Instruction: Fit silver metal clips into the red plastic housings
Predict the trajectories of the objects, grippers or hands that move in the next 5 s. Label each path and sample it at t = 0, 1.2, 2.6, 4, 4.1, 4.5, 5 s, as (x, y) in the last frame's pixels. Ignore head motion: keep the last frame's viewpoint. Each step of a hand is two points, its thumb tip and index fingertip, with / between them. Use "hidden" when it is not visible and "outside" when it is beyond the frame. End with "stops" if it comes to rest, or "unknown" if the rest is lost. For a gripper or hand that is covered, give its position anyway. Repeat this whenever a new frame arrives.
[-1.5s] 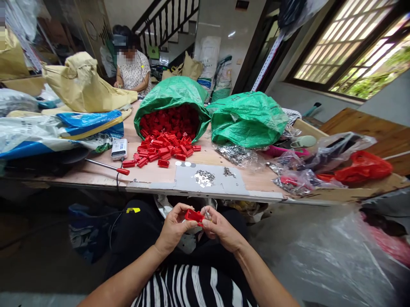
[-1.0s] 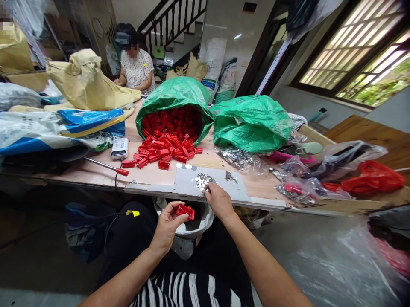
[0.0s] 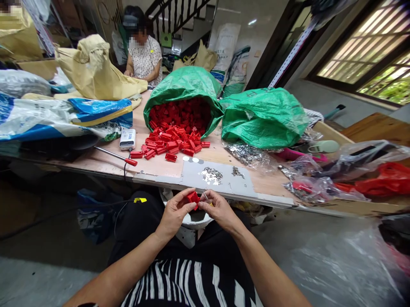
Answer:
red plastic housing: (193, 200) (194, 195) (191, 178) (195, 192) (195, 193) (195, 199) (195, 203)
small yellow-handled screwdriver: (207, 199) (208, 200) (200, 185) (204, 195) (205, 196) (205, 202) (205, 206)
left hand: (195, 203)/(194, 189) (195, 197)/(194, 184) (194, 184)/(197, 174) (191, 184)/(194, 187) (191, 186)/(196, 188) (192, 190)/(198, 194) (192, 194)/(197, 198)
right hand: (197, 203)/(201, 201) (201, 203)/(203, 201) (201, 186)/(197, 186) (203, 198)/(196, 187) (203, 198)/(196, 189) (204, 205)/(197, 194) (205, 203)/(197, 199)

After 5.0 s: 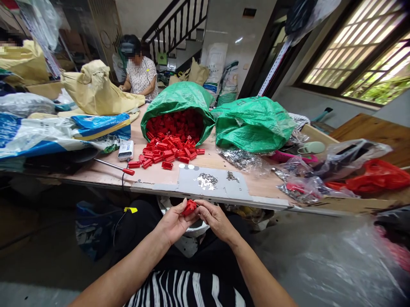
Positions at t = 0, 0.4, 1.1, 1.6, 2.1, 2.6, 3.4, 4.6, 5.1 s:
red plastic housing: (190, 208) (189, 219) hidden hidden hidden hidden hidden hidden hidden
red plastic housing: (167, 165) (167, 165) (167, 165) hidden hidden hidden (170, 172) (178, 194) (184, 201)
small yellow-handled screwdriver: (199, 210) (200, 216) (218, 243) (223, 252) (221, 251) (228, 252) (228, 250) (247, 185) (243, 180)
left hand: (187, 199)/(192, 203) (189, 209)/(192, 212) (184, 188)/(183, 185) (176, 173)/(176, 164) (173, 173)/(175, 167) (172, 173)/(175, 168) (173, 173)/(175, 168) (174, 189)/(180, 187) (181, 195)/(186, 193)
right hand: (198, 207)/(191, 204) (196, 215)/(191, 215) (214, 243)/(209, 239) (218, 251)/(213, 247) (218, 252)/(212, 248) (224, 250)/(216, 247) (225, 246)/(217, 244) (244, 187)/(242, 185) (240, 182)/(239, 182)

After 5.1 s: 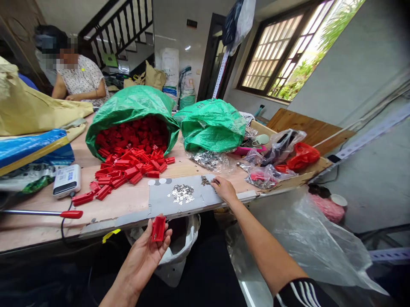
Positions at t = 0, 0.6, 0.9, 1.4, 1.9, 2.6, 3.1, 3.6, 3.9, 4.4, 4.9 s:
red plastic housing: (158, 229) (168, 222) (171, 225) (170, 227) (169, 228) (170, 230) (170, 230) (170, 231) (170, 231) (171, 229) (170, 221)
small yellow-handled screwdriver: (215, 182) (215, 184) (212, 184) (216, 184) (215, 183) (215, 186) (212, 187) (214, 186) (214, 184) (218, 180) (200, 192)
left hand: (153, 223)/(160, 217) (165, 222)/(164, 210) (166, 222)/(169, 215) (166, 224)/(168, 218) (166, 224)/(167, 219) (167, 225)/(168, 219) (167, 225)/(169, 219) (168, 226)/(169, 220) (168, 226)/(168, 220) (168, 226)/(168, 220) (171, 220)/(169, 208)
right hand: (213, 184)/(213, 184) (215, 186)/(212, 184) (211, 188)/(210, 187) (215, 187)/(212, 186) (213, 186)/(212, 185) (215, 187)/(211, 185) (210, 189)/(210, 189) (212, 189)/(209, 187) (213, 189)/(212, 189) (216, 183)/(214, 181) (192, 196)/(195, 197)

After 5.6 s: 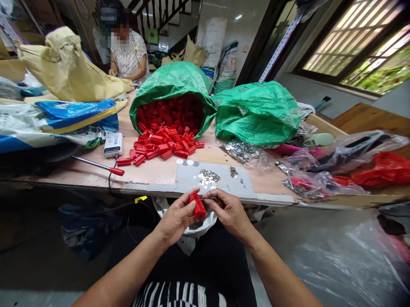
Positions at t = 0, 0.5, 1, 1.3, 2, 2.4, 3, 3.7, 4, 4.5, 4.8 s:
red plastic housing: (197, 206) (198, 212) (199, 214) (200, 214) (199, 208) (199, 206) (197, 207) (185, 195) (184, 195) (185, 194) (188, 194)
small yellow-handled screwdriver: (211, 199) (212, 204) (215, 201) (218, 202) (216, 202) (215, 201) (212, 201) (197, 172) (196, 171) (203, 182) (205, 186)
left hand: (198, 202)/(200, 189) (196, 204)/(205, 201) (197, 207)/(205, 200) (198, 206)/(205, 197) (205, 215)/(206, 200) (201, 211)/(203, 199) (199, 213)/(201, 202) (186, 200)/(183, 191) (187, 199)/(183, 191) (190, 197)/(188, 190) (191, 197)/(190, 189)
right hand: (207, 200)/(204, 199) (211, 206)/(203, 205) (211, 204)/(204, 203) (208, 206)/(209, 205) (206, 205)/(212, 204) (204, 204)/(209, 202) (204, 208)/(204, 201) (198, 175)/(196, 176) (197, 175)/(195, 174) (192, 184)/(194, 186) (194, 187)/(196, 190)

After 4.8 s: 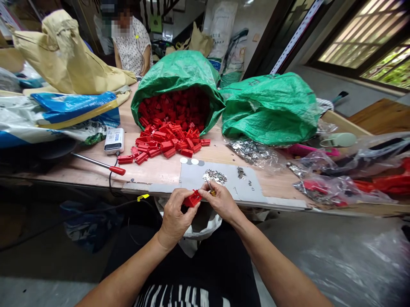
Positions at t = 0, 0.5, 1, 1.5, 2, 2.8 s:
red plastic housing: (193, 199) (192, 197) (189, 192) (192, 189) stops
left hand: (196, 201)/(195, 193) (197, 202)/(195, 192) (192, 196)/(192, 181) (193, 193)/(196, 181) (193, 193)/(201, 180) (194, 192)/(201, 182)
right hand: (199, 190)/(202, 194) (198, 193)/(203, 196) (205, 193)/(201, 188) (205, 193)/(205, 191) stops

